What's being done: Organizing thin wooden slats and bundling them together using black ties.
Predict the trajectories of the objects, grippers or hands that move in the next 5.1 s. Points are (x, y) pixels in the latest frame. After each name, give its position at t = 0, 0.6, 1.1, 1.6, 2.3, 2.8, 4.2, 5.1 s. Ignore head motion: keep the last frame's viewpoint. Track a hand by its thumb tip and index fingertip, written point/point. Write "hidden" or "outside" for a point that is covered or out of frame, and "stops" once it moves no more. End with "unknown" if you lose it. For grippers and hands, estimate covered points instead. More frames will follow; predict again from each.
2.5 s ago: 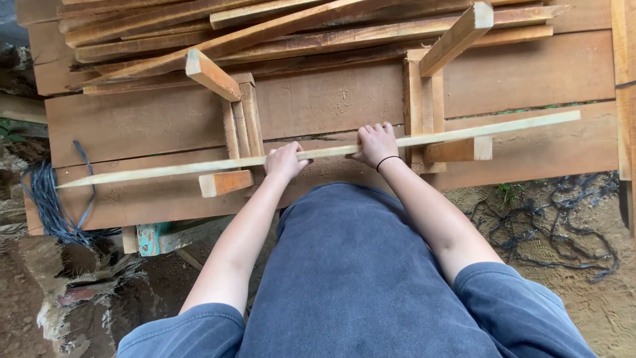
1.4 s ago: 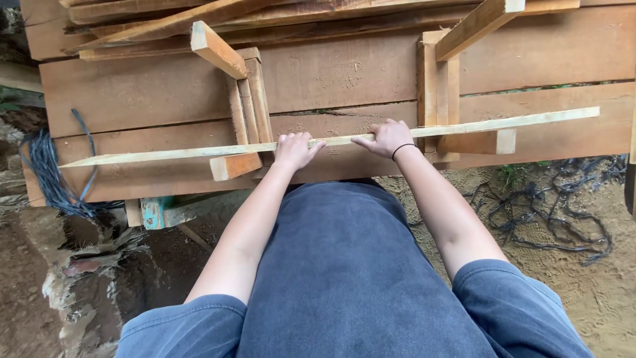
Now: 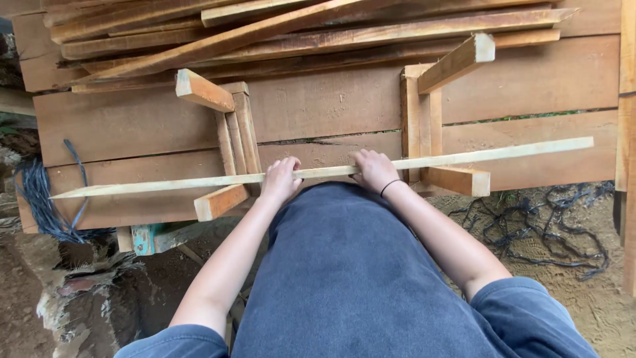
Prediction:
reddish-brown tapered wooden slat: (303, 17) (303, 17) (303, 17) (303, 17) (319, 21) (336, 83) (320, 104) (321, 128)
left hand: (299, 181)/(297, 169) (306, 165)/(297, 172) (306, 162)/(292, 169) (287, 40)/(272, 13) (258, 41)/(256, 28) (265, 100)/(267, 90) (279, 118)/(282, 115) (293, 139)/(288, 128)
right hand: (354, 178)/(357, 163) (344, 167)/(353, 165) (343, 164)/(351, 160) (365, 22)/outside (374, 18)/outside (404, 83)/(413, 70) (360, 103)/(365, 96) (357, 131)/(364, 116)

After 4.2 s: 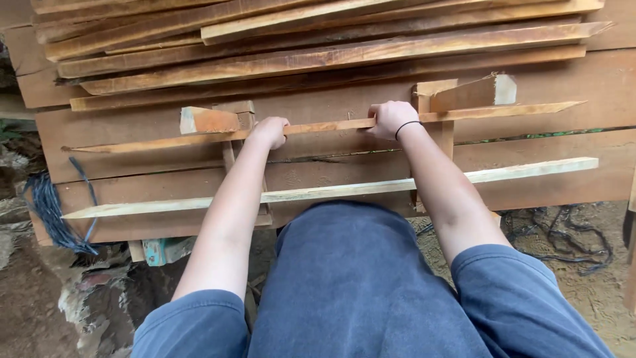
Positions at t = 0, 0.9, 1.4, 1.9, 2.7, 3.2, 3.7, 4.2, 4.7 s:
reddish-brown tapered wooden slat: (326, 126) (327, 152) (323, 157) (323, 163) (323, 183) (325, 187) (327, 186) (327, 183) (327, 192)
left hand: (283, 139)/(287, 135) (298, 160)/(293, 149) (306, 156)/(296, 154) (306, 174)/(291, 165) (308, 191)/(292, 176) (307, 203)/(290, 181) (301, 202)/(292, 184) (303, 200)/(292, 181) (314, 205)/(299, 188)
right hand: (368, 131)/(374, 121) (364, 157)/(372, 144) (354, 156)/(362, 149) (357, 171)/(371, 155) (357, 196)/(368, 165) (357, 201)/(368, 176) (365, 199)/(370, 179) (357, 198)/(369, 175) (355, 190)/(368, 187)

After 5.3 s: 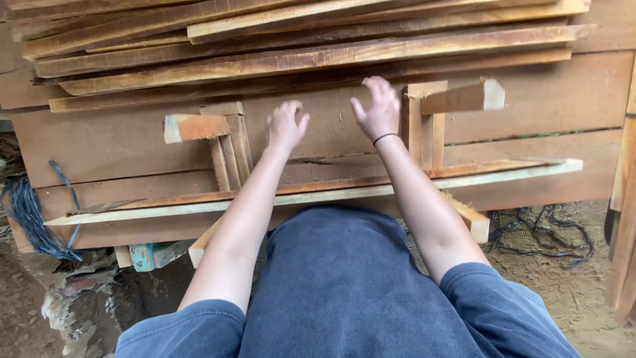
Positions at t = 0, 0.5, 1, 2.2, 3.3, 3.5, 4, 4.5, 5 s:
brown wooden slat with pointed tip: (326, 57) (318, 41) (324, 107) (326, 122) (331, 142) (331, 146) (330, 153) (328, 167) (325, 167)
left hand: (307, 116)/(301, 109) (254, 53)/(257, 31) (259, 147)/(247, 118) (279, 134)/(279, 125) (293, 153)/(283, 144) (295, 145)/(284, 149) (298, 166)/(287, 154) (296, 165)/(285, 170) (301, 176)/(283, 164)
right hand: (355, 102)/(364, 83) (373, 39)/(376, 17) (391, 131)/(415, 109) (364, 126)/(372, 120) (348, 151)/(366, 136) (352, 140)/(365, 141) (352, 161)/(366, 147) (356, 166)/(367, 160) (358, 169)/(370, 156)

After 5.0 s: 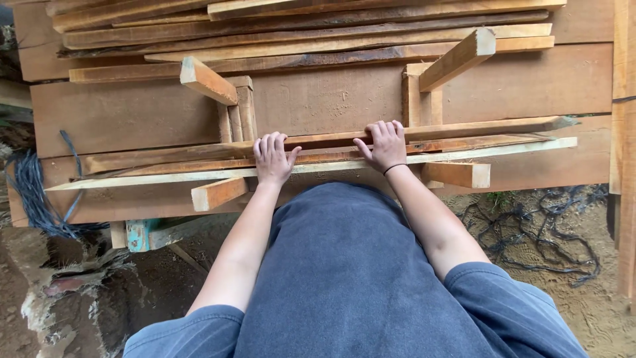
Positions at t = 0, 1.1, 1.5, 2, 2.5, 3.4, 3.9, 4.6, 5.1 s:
long orange-brown wooden slat: (164, 5) (164, 5) (164, 5) (164, 5) (164, 5) outside (339, 6) (346, 76) (328, 95)
left hand: (301, 148)/(284, 137) (297, 141)/(284, 138) (296, 148)/(287, 148) (306, 175)/(291, 147) (305, 121)/(299, 127) outside (282, 37)/(280, 10) (289, 98)/(295, 84) (289, 112)/(290, 99)
right hand: (356, 140)/(367, 128) (355, 139)/(365, 123) (354, 146)/(366, 140) (351, 168)/(362, 138) (367, 65)/(372, 66) outside (400, 24)/(418, 4) (377, 90)/(382, 76) (364, 98)/(372, 93)

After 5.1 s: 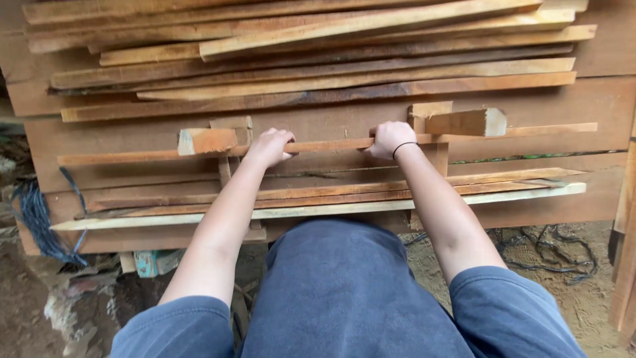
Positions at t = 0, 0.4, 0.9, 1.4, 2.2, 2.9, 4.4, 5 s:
long orange-brown wooden slat: (330, 145) (331, 151) (327, 158) (327, 174) (327, 182) (331, 175) stops
short yellowish wooden slat: (370, 23) (370, 23) (370, 23) (370, 23) (370, 23) (370, 23) (337, 165) (330, 139)
left hand: (290, 158)/(290, 143) (291, 162)/(291, 147) (300, 171)/(289, 160) (308, 186)/(290, 173) (300, 183)/(293, 187) (296, 118)/(294, 124) (307, 176)/(298, 162) (307, 150)/(298, 139)
right hand: (367, 152)/(375, 143) (374, 156)/(376, 143) (361, 165)/(373, 154) (356, 178)/(371, 170) (359, 187)/(370, 181) (365, 85)/(378, 78) (355, 176)/(384, 163) (353, 149)/(371, 137)

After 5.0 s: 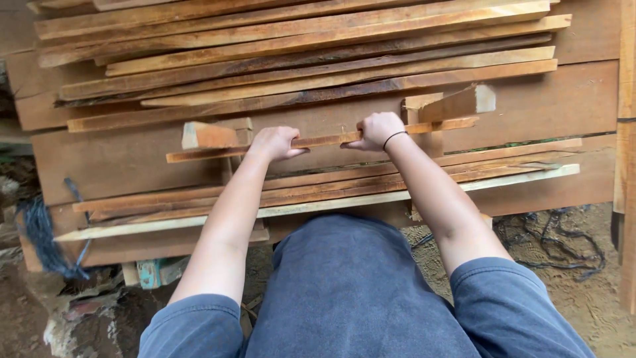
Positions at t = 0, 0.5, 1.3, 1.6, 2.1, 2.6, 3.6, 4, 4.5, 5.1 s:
short yellowish wooden slat: (324, 140) (320, 145) (326, 165) (328, 171) (327, 183) (330, 190) (331, 206) (331, 206) (329, 204) (335, 196)
left hand: (302, 152)/(293, 142) (303, 159)/(286, 151) (306, 170)/(292, 165) (307, 185)/(293, 169) (301, 193)/(296, 181) (304, 204)/(297, 188) (310, 221)/(299, 207) (306, 223)/(301, 214) (304, 221)/(299, 210) (305, 177)/(290, 175)
right hand: (347, 149)/(363, 137) (347, 153)/(361, 142) (349, 166)/(358, 160) (351, 178)/(361, 162) (356, 192)/(364, 178) (357, 197)/(364, 178) (359, 218)/(363, 202) (363, 216)/(367, 203) (364, 220)/(366, 208) (374, 169)/(389, 162)

